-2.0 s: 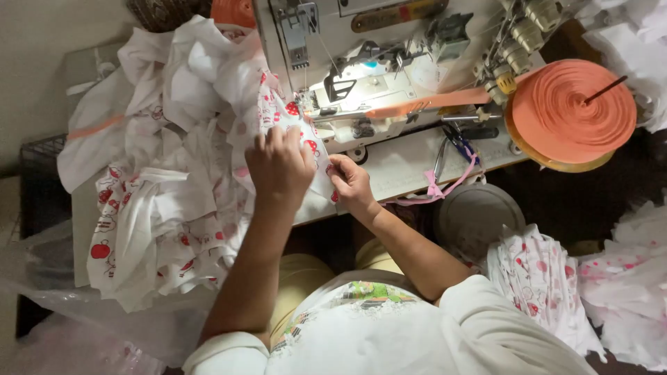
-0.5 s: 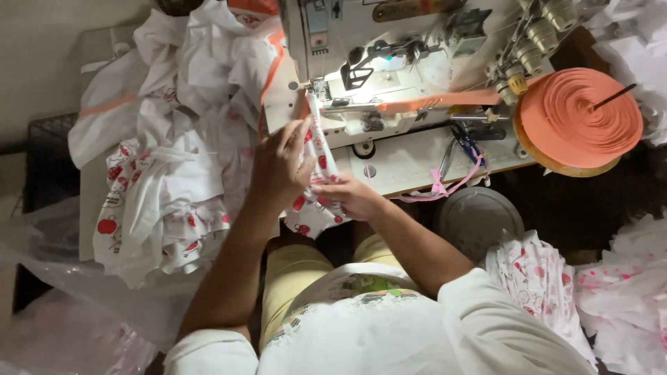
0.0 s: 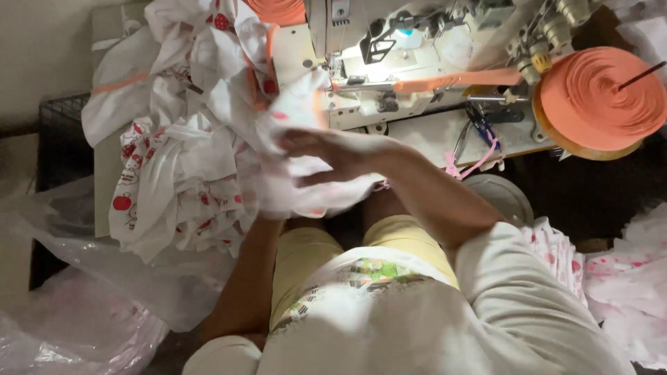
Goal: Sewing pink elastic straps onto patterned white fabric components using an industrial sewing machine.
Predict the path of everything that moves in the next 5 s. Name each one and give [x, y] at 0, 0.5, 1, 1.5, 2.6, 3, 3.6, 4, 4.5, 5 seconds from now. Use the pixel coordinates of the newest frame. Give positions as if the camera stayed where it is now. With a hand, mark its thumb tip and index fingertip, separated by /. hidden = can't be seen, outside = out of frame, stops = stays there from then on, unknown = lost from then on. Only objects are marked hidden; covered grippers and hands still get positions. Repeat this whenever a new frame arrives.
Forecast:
white fabric piece with red print: [297, 156] [266, 137] [301, 135] [325, 132] [309, 114] [320, 115] [322, 138] [318, 132] [296, 86] [280, 67]
left hand: [329, 196]/[334, 185] [285, 147]/[269, 158] [306, 114]/[315, 97] [338, 111]/[328, 89] [297, 73]/[295, 49] [316, 183]/[315, 178] [292, 188]/[296, 174] [291, 180]/[307, 167] [266, 75]/[279, 71] [270, 144]/[267, 140]
right hand: [291, 184]/[276, 155] [307, 181]/[308, 174] [328, 165]/[327, 170] [379, 140]/[376, 140] [338, 146]/[343, 155] [344, 146]/[343, 144] [356, 152]/[348, 127] [362, 164]/[356, 144] [342, 114]/[334, 104] [367, 156]/[360, 146]

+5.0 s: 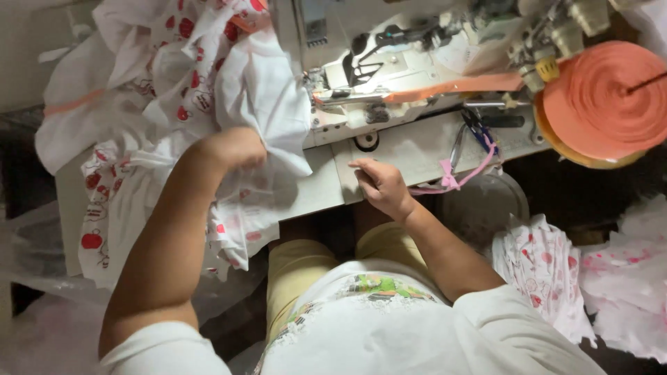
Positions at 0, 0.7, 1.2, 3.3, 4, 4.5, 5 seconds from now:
white fabric piece with red print: [255, 89] [196, 71] stops
white fabric piece with red print: [156, 177] [141, 200] [107, 161] [180, 360] outside [216, 332] [301, 162]
left hand: [252, 167]/[248, 163] [195, 210]/[192, 191] [47, 138]/[46, 125] unknown
right hand: [359, 174]/[350, 164] [349, 177]/[341, 177] [353, 177]/[344, 170] [299, 310]/[296, 311] [245, 339]/[206, 348] [302, 307]/[277, 300] [334, 186]/[329, 188]

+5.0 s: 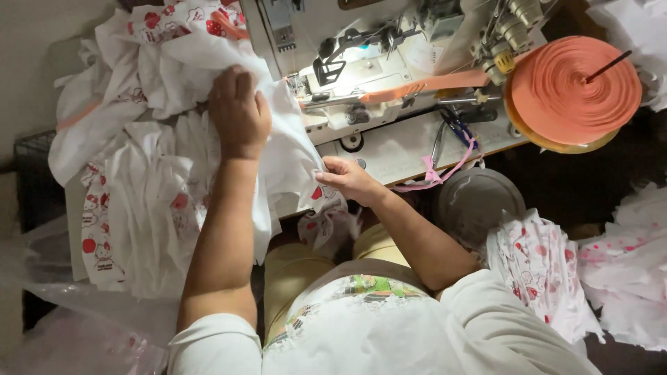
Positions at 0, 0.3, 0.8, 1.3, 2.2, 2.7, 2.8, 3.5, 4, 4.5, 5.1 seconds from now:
white fabric piece with red print: [287, 156] [295, 170] [303, 169] [286, 149] [321, 167] [300, 162] [297, 159] [274, 134] [261, 104] [255, 78] [298, 174]
left hand: [253, 93]/[251, 81] [297, 142]/[294, 115] [296, 123]/[289, 104] [256, 128]/[236, 109] [292, 212]/[304, 212] [289, 224]/[299, 215] [280, 222]/[290, 211] [257, 84]/[249, 70] [288, 115]/[277, 87] [238, 39]/[242, 39] [277, 166]/[281, 138]
right hand: [316, 176]/[313, 178] [328, 187]/[327, 193] [335, 172]/[334, 181] [324, 167]/[325, 175] [417, 156]/[415, 159] [331, 162]/[331, 170] [332, 168]/[332, 177] [314, 144]/[315, 154] [311, 135]/[303, 123] [312, 136]/[303, 120] [331, 184]/[322, 177]

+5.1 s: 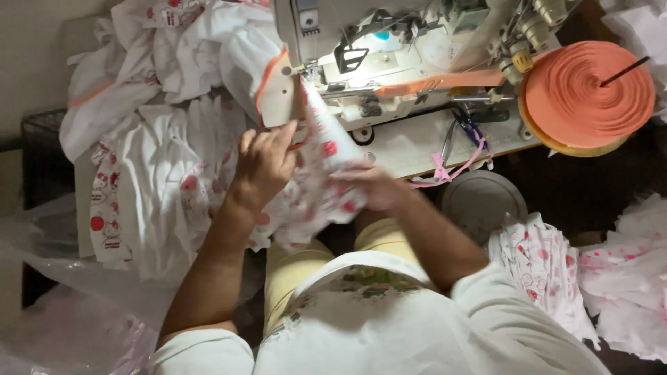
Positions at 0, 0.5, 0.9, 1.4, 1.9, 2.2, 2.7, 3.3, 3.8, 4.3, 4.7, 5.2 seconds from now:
white fabric piece with red print: [313, 161] [266, 173] [246, 155] [284, 129] [291, 141] [303, 141] [305, 123] [286, 114] [290, 114] [261, 69] [244, 52] [221, 61]
white fabric piece with red print: hidden hidden hidden hidden hidden hidden hidden hidden hidden hidden [182, 182] [186, 197]
left hand: [292, 152]/[297, 124] [297, 190]/[301, 174] [265, 168]/[265, 170] [316, 138]/[327, 114] [319, 132]/[310, 106] [305, 122]/[310, 108] [307, 133]/[296, 104] [275, 118]/[278, 77] [265, 162]/[274, 155] [249, 69]/[251, 62] [218, 90]/[207, 60] [193, 180]/[186, 162]
right hand: [345, 172]/[337, 165] [242, 147]/[216, 127] [300, 183]/[300, 164] [313, 140]/[309, 112] [343, 168]/[344, 172] [349, 153]/[351, 153] [345, 168]/[341, 168] [335, 164]/[327, 151] [336, 140]/[329, 117] [326, 122]/[318, 103] [342, 172]/[335, 160] [341, 168]/[333, 165]

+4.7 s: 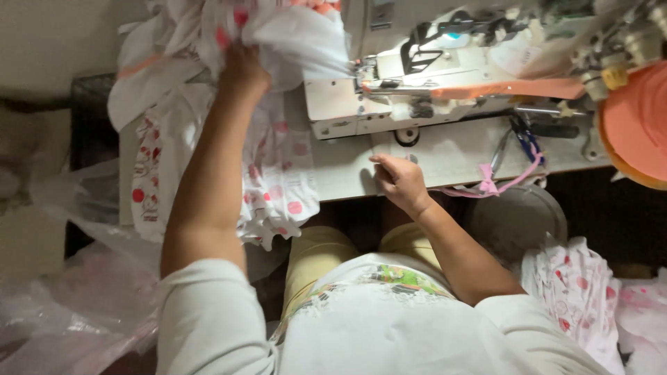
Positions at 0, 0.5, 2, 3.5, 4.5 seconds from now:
white fabric piece with red print: [292, 36] [271, 45] stops
white fabric piece with red print: [214, 161] [216, 177] [214, 213] [342, 142] [340, 130]
left hand: [259, 72]/[250, 38] [227, 163]/[221, 144] [7, 103]/outside [356, 110]/[354, 92] [318, 114]/[306, 96]
right hand: [376, 171]/[371, 158] [375, 166]/[368, 162] [322, 264]/[277, 217] [393, 156]/[386, 155] [376, 163]/[375, 169]

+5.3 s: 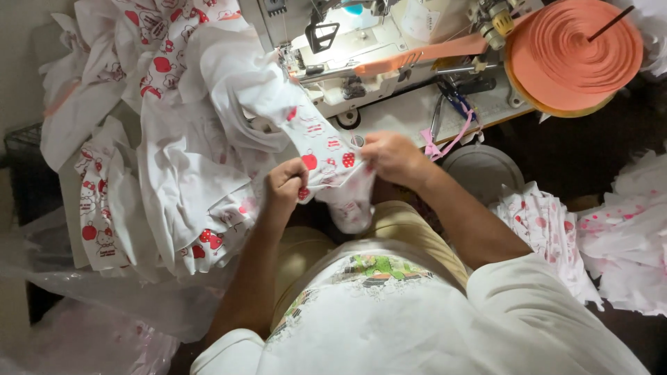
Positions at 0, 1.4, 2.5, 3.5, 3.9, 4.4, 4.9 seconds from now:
white fabric piece with red print: [307, 141] [271, 103] [235, 40] [339, 126] [320, 129] [231, 156] [260, 140]
left hand: [299, 184]/[309, 184] [239, 56]/[244, 58] [245, 40]/[243, 25] [280, 165]/[286, 149] [243, 197]/[247, 187] [239, 221]/[239, 217] [273, 109]/[272, 107]
right hand: [367, 158]/[367, 163] [310, 118]/[323, 130] [299, 104]/[290, 88] [387, 125]/[389, 127] [393, 98]/[407, 106] [246, 124]/[239, 118] [299, 147]/[298, 149]

